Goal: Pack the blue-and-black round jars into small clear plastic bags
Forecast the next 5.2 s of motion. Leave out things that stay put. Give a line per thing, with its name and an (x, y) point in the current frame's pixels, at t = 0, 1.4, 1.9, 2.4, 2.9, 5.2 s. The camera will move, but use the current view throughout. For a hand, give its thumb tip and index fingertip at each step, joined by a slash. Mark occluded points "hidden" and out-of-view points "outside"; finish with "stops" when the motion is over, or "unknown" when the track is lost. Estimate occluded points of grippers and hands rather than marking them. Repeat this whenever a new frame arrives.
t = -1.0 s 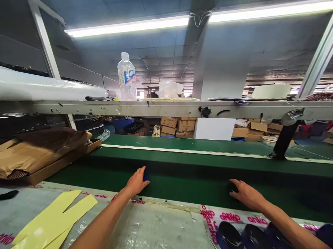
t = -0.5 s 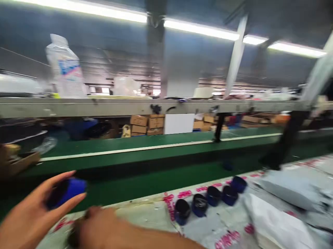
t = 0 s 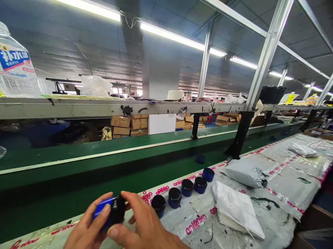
blue-and-black round jar: (110, 211) (189, 207) stops
blue-and-black round jar: (201, 159) (197, 155) (188, 197) (170, 241) (177, 232) (201, 219)
left hand: (108, 203)/(110, 193) (152, 215)/(154, 191) (178, 228)/(174, 189) outside/(168, 218) (174, 230)/(166, 222) outside
right hand: (115, 230)/(125, 192) (195, 156)/(196, 153) (192, 210)/(185, 181) (195, 231)/(188, 232) outside/(180, 219) outside

